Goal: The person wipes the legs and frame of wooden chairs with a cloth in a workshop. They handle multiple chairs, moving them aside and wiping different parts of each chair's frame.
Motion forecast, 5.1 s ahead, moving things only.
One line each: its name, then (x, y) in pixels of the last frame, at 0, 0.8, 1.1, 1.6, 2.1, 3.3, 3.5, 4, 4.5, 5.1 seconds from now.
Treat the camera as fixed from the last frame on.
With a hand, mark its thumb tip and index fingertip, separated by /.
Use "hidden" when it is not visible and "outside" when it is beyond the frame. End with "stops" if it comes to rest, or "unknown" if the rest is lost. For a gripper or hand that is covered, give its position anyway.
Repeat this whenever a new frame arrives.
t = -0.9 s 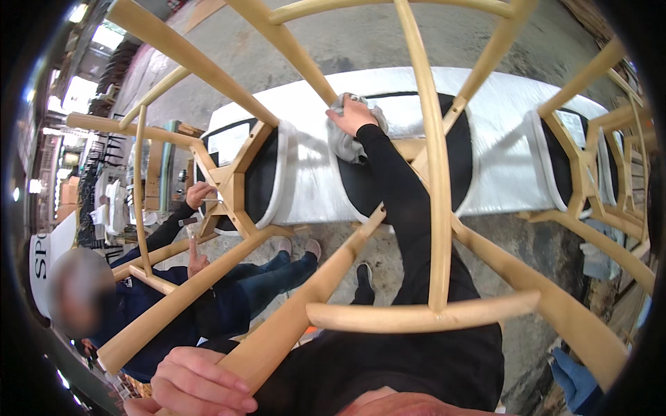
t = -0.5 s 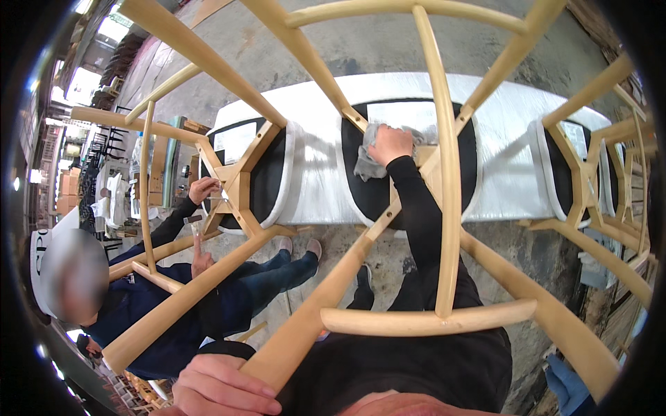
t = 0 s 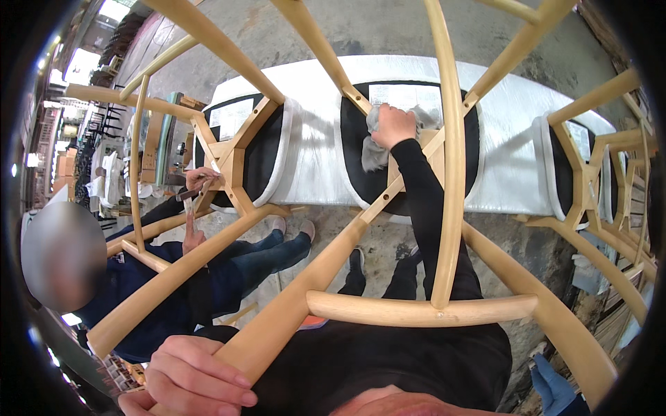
grey cloth: (383, 137) (395, 142) (329, 207) (358, 192) (457, 190) (373, 260) (359, 270) (514, 188) (492, 116) (471, 106)
wooden chair with black seat underside: (418, 161) (362, 284) (354, 398) (439, 378) (479, 339) (449, 342) (460, 359) (465, 205) (435, 164) (434, 170)
left hand: outside outside/(144, 391) outside/(152, 412) outside/(159, 411) (206, 413)/(149, 396) (202, 390)/(147, 370) (211, 388)/(146, 363) (142, 337)/(133, 297) (138, 395)/(140, 345) (136, 388)/(145, 343)
right hand: (373, 127)/(378, 109) (374, 164)/(381, 164) (341, 199)/(350, 192) (357, 193)/(364, 191) (462, 188)/(457, 182) (368, 191)/(376, 192) (370, 253)/(363, 249) (541, 174)/(526, 172) (474, 101)/(473, 106) (482, 102)/(477, 112)

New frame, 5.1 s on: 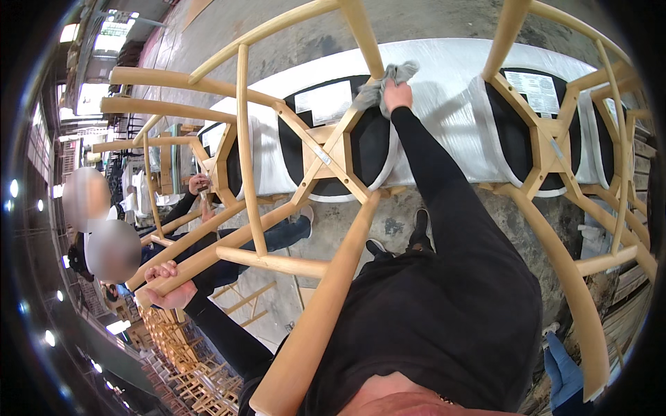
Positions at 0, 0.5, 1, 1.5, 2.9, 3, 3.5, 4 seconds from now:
grey cloth: (383, 85) (359, 163) (342, 212) (352, 198) (357, 96) (355, 114) (428, 112) (452, 131)
wooden chair with black seat underside: (325, 154) (326, 151) (328, 153) (327, 150) (329, 150) (327, 153) (331, 151) (324, 178)
left hand: (141, 284)/(149, 262) (140, 285)/(147, 265) (141, 282)/(150, 264) (138, 279)/(148, 263) (141, 284)/(150, 265) (139, 281)/(146, 264) (144, 248)/(151, 234) (164, 238)/(169, 225)
right hand: (389, 79)/(395, 87) (354, 177)/(364, 170) (346, 221)/(344, 215) (355, 211)/(356, 198) (355, 98)/(357, 95) (345, 123)/(347, 119) (408, 124)/(423, 116) (441, 278)/(445, 281)

